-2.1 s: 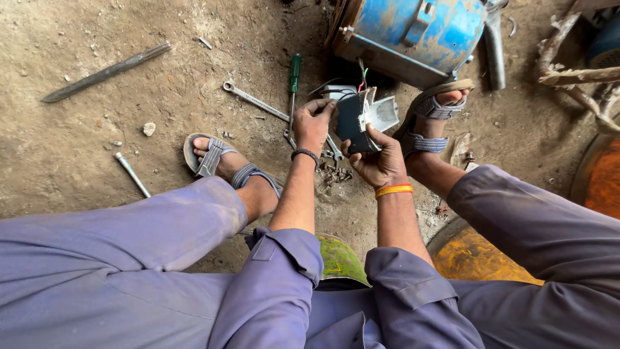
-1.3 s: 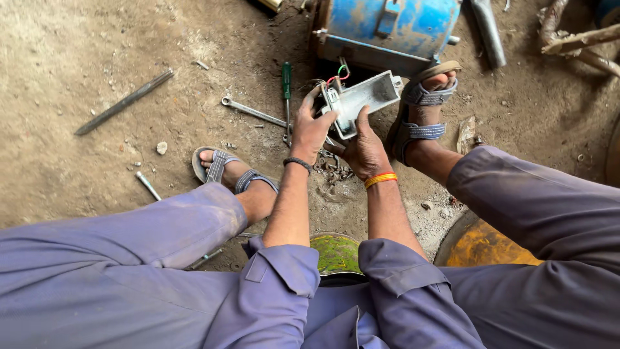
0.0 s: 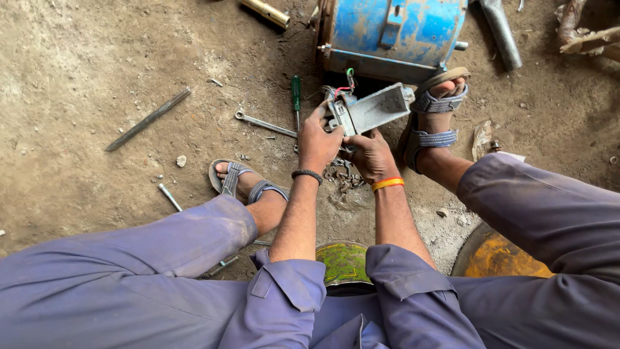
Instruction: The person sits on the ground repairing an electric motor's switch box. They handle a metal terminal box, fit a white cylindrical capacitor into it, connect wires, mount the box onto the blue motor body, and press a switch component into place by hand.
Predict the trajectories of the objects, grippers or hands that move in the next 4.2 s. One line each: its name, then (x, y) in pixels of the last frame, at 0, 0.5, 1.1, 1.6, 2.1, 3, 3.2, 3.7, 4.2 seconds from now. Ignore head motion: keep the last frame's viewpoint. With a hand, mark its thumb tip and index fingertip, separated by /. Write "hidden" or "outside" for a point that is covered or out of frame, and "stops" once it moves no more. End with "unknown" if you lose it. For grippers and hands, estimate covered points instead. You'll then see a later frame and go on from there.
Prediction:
blue metal terminal box: (368, 111) (368, 110) (371, 111) (372, 109) (368, 102) (326, 114) (321, 116) (332, 128) (332, 127)
left hand: (338, 129)/(327, 101) (340, 113)/(322, 90) (347, 115)/(331, 93) (353, 121)/(341, 98) (352, 112)/(347, 103) (303, 98)/(315, 99) (292, 97)/(306, 104) (301, 119)/(319, 118) (313, 104)/(311, 118)
right hand: (348, 138)/(352, 118) (349, 137)/(354, 121) (351, 134)/(355, 119) (355, 132)/(353, 119) (353, 122)/(353, 118) (344, 141)/(343, 125) (353, 140)/(348, 130) (367, 111)/(350, 114) (368, 108)/(355, 110)

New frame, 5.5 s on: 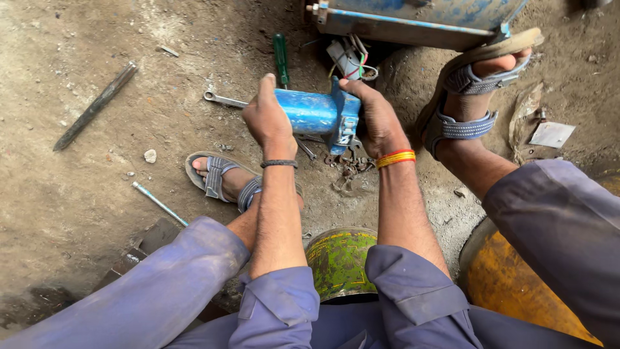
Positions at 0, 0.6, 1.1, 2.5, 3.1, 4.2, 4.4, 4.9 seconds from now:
blue metal terminal box: (318, 113) (305, 110) (300, 108) (327, 113) (321, 117) (319, 114) (322, 114) (338, 112)
white cylindrical capacitor: (344, 58) (344, 58) (344, 58) (344, 58) (344, 58) (344, 58) (344, 58) (348, 71)
left hand: (265, 75)/(281, 102) (242, 72)/(272, 101) (232, 82)/(247, 84) (332, 112)/(321, 81) (351, 130)/(344, 103) (290, 101)/(275, 102) (290, 101)/(275, 104) (308, 74)/(304, 82)
right hand: (345, 79)/(340, 88) (342, 79)/(333, 90) (350, 91)/(328, 77) (341, 84)/(320, 92) (341, 81)/(323, 93) (362, 67)/(335, 72) (354, 78)/(338, 77) (367, 86)/(344, 82)

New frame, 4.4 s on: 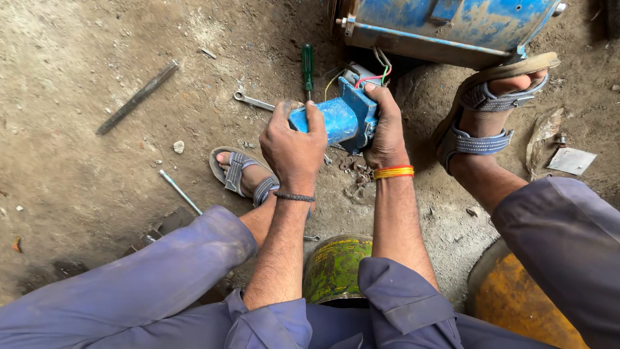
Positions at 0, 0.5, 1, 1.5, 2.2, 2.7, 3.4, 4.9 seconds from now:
blue metal terminal box: (339, 118) (355, 117) (453, 132) (464, 134) (412, 122) (390, 117) (424, 116) (420, 132)
white cylindrical capacitor: (362, 76) (366, 86) (370, 95) (384, 98) (381, 19) (413, 154) (409, 139) (432, 136)
left hand: (311, 103)/(297, 106) (329, 78)/(325, 86) (349, 99)/(338, 92) (400, 113)/(371, 90) (405, 53)/(372, 17) (423, 173)/(401, 129) (412, 140)/(394, 115) (365, 139)/(371, 122)
right hand: (372, 87)/(357, 86) (384, 94)/(363, 90) (439, 98)/(414, 100) (453, 101)/(419, 102) (413, 89)/(397, 90) (470, 99)/(451, 99) (445, 99)/(423, 101) (415, 88)/(384, 94)

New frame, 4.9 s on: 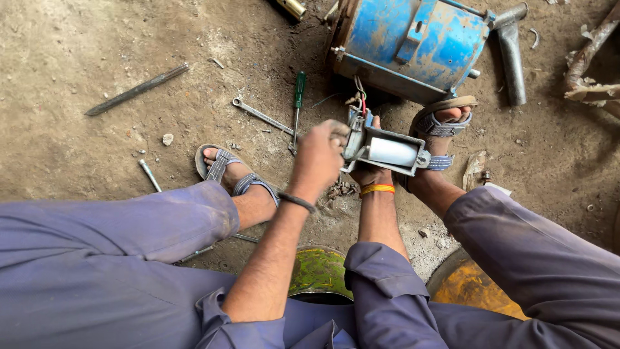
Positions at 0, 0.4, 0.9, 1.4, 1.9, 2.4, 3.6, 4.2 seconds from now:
blue metal terminal box: (383, 149) (384, 148) (386, 150) (388, 146) (388, 145) (386, 147) (371, 143) (362, 119)
left hand: (340, 144)/(346, 132) (360, 159)/(355, 149) (367, 157)/(337, 131) (350, 145)/(349, 137) (353, 153)/(349, 148) (346, 148)/(338, 146) (367, 149)/(358, 147) (366, 141)/(357, 108)
right hand: (380, 114)/(357, 116) (381, 112)/(357, 111) (382, 111)/(359, 107) (385, 115)/(363, 108) (385, 117)/(371, 102) (407, 134)/(395, 120) (412, 142)/(404, 132) (392, 140)/(386, 131)

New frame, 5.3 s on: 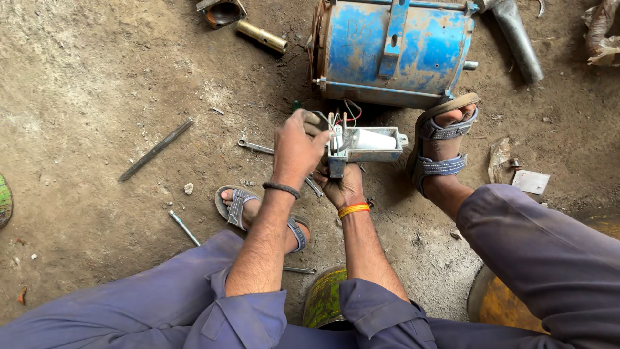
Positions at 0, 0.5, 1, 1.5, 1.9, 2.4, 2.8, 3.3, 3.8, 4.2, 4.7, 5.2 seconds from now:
blue metal terminal box: (360, 143) (361, 146) (365, 146) (364, 145) (375, 146) (356, 160) (347, 159) (337, 161) (331, 158) (331, 157) (338, 155) (332, 151)
white cylindrical capacitor: (374, 141) (373, 145) (377, 145) (377, 143) (387, 145) (358, 162) (352, 166) (341, 175) (333, 173) (333, 171) (339, 170) (334, 168)
left hand: (328, 135)/(317, 125) (327, 140)/(323, 140) (333, 136)/(317, 105) (337, 123)/(338, 114) (344, 129)/(347, 115) (330, 139)/(336, 131) (330, 134)/(330, 120) (327, 142)/(324, 123) (319, 141)/(318, 134) (320, 140)/(318, 133) (329, 141)/(326, 128) (315, 146)/(316, 128)
right hand: (326, 162)/(326, 149) (331, 157)/(330, 148) (338, 148)/(329, 155) (336, 155)/(331, 156) (346, 155)/(339, 155) (362, 133)/(345, 137) (353, 141)/(343, 142) (341, 135)/(331, 144) (337, 139)/(326, 137) (344, 136)/(334, 136) (352, 131)/(343, 138) (340, 134)/(334, 129)

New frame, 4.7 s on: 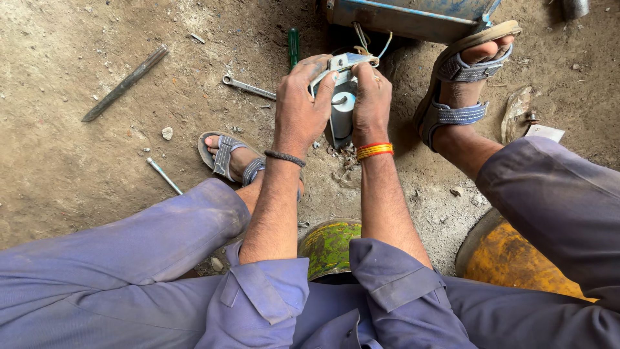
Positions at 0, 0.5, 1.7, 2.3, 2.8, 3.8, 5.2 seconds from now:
white cylindrical capacitor: (342, 112) (336, 110) (328, 117) (328, 112) (328, 109) (339, 114) (342, 108)
left hand: (333, 74)/(330, 59) (315, 81)/(317, 60) (310, 79)/(299, 55) (310, 75)/(303, 59) (318, 74)/(313, 57) (325, 69)/(317, 64) (328, 69)/(328, 57)
right hand: (360, 65)/(348, 74) (346, 67)/(338, 61) (313, 86)/(336, 54) (323, 110)/(345, 46) (345, 66)/(340, 58) (357, 64)/(344, 68) (360, 68)/(356, 66)

